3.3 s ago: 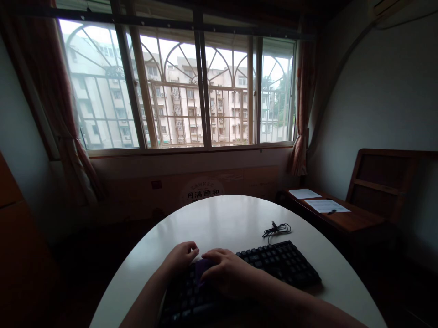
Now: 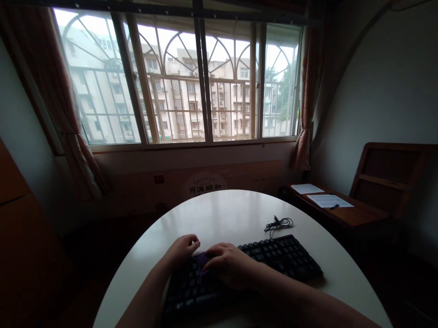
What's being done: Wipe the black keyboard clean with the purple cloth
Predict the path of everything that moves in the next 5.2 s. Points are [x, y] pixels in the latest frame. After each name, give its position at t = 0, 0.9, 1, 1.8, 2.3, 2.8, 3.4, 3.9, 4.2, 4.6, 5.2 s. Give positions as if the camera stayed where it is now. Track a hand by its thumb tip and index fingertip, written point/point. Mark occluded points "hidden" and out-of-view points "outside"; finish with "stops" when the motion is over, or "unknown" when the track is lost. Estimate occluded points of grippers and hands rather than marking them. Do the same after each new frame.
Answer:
purple cloth: [203, 261] [210, 261] [210, 262] [213, 259] [213, 258] [213, 258] [213, 258] [216, 258] [215, 256] stops
left hand: [200, 244]/[199, 248] [203, 246]/[203, 249] [203, 246]/[203, 249] [203, 246]/[203, 249] [202, 245]/[202, 249] [202, 245]/[202, 249] [202, 246]/[202, 249] [203, 246]/[202, 250] [201, 245]/[200, 249] [203, 245]/[201, 249] [208, 245]/[206, 254]
right hand: [212, 273]/[202, 273] [221, 273]/[206, 280] [221, 273]/[205, 279] [222, 277]/[205, 279] [220, 280]/[205, 279] [219, 282]/[206, 281] [221, 276]/[204, 276] [227, 274]/[213, 279] [222, 276]/[213, 280] [224, 277]/[214, 279] [222, 283]/[215, 282]

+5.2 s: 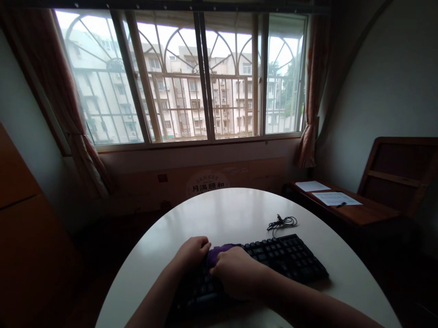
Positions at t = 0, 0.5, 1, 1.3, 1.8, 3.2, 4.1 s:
right hand: [223, 283]/[216, 281] [224, 283]/[215, 282] [224, 282]/[214, 281] [226, 280]/[213, 280] [228, 276]/[210, 278] [233, 272]/[219, 275] [230, 274]/[223, 276]

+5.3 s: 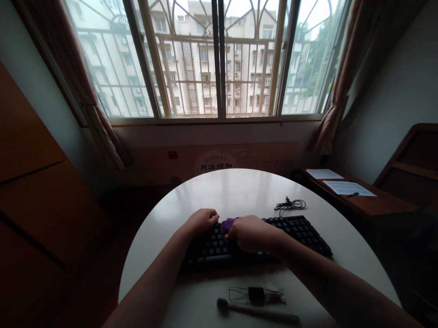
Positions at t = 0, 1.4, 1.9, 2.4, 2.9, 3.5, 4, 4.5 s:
right hand: [238, 241]/[225, 241] [241, 241]/[231, 241] [244, 238]/[229, 237] [244, 238]/[228, 237] [246, 235]/[229, 235] [246, 234]/[230, 235] [247, 234]/[230, 235] [242, 236]/[229, 236]

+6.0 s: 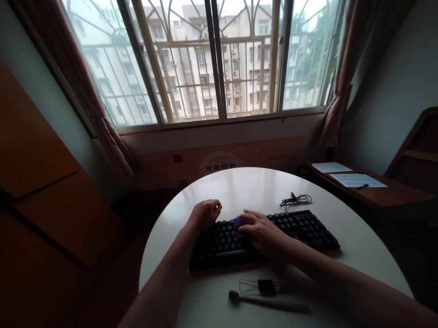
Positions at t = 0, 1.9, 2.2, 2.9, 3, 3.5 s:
purple cloth: [239, 223] [237, 223] [237, 226] [251, 221] stops

